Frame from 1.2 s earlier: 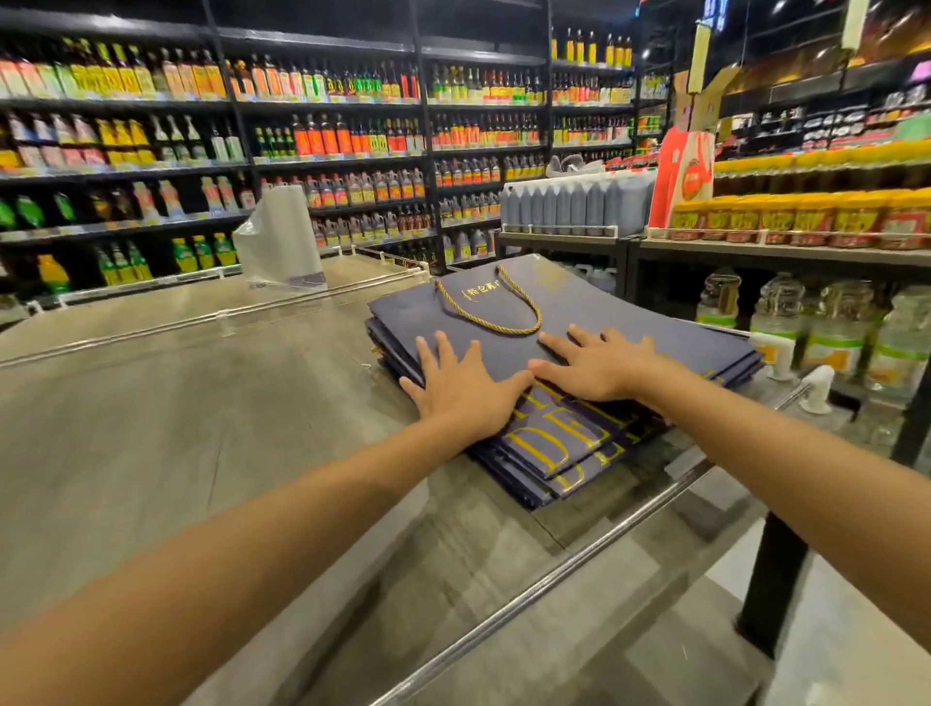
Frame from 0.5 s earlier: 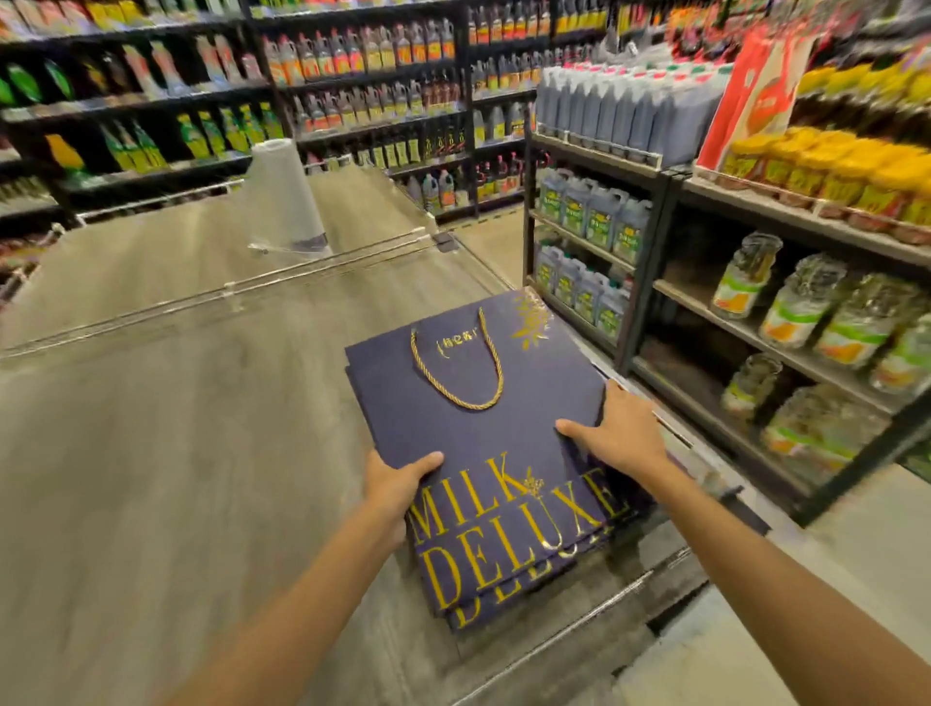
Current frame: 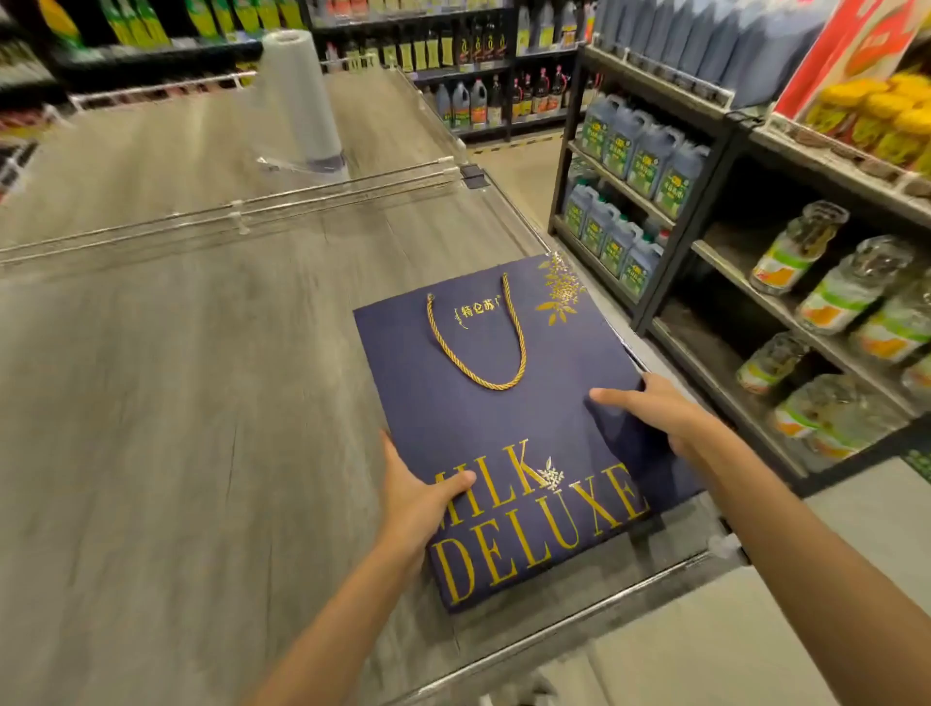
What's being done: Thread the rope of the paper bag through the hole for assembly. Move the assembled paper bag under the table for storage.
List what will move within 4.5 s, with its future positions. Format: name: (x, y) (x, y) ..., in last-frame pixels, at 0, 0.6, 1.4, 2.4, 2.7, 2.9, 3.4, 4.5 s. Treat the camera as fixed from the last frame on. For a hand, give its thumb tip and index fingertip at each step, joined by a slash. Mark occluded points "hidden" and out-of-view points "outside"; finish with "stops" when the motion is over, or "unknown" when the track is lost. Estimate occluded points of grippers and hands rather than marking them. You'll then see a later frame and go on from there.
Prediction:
stack of navy Milk Deluxe paper bags: (516, 419) (516, 414) (541, 417) outside outside outside (834, 281) (522, 132)
left hand: (479, 476)/(408, 418) (445, 413)/(426, 418) (460, 439)/(417, 428) outside outside outside/(922, 525) (783, 280)/(746, 277) (510, 137)/(494, 146)
right hand: (577, 391)/(598, 391) (584, 382)/(588, 393) (620, 378)/(611, 370) outside outside outside (884, 267)/(887, 260) (535, 114)/(534, 118)

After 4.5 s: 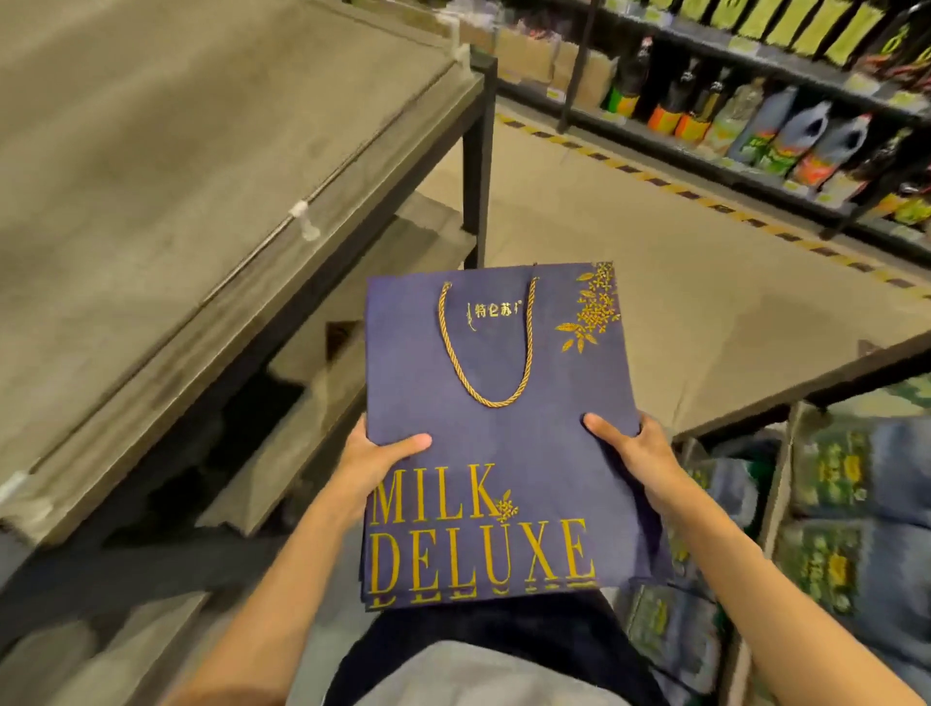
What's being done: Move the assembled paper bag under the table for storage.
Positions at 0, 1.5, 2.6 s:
stack of navy Milk Deluxe paper bags: (503, 431) (366, 274) (362, 270)
left hand: (431, 434)/(404, 410) (345, 309)/(328, 313) (335, 307)/(322, 306)
right hand: (583, 416)/(591, 410) (399, 257)/(394, 242) (385, 244)/(385, 216)

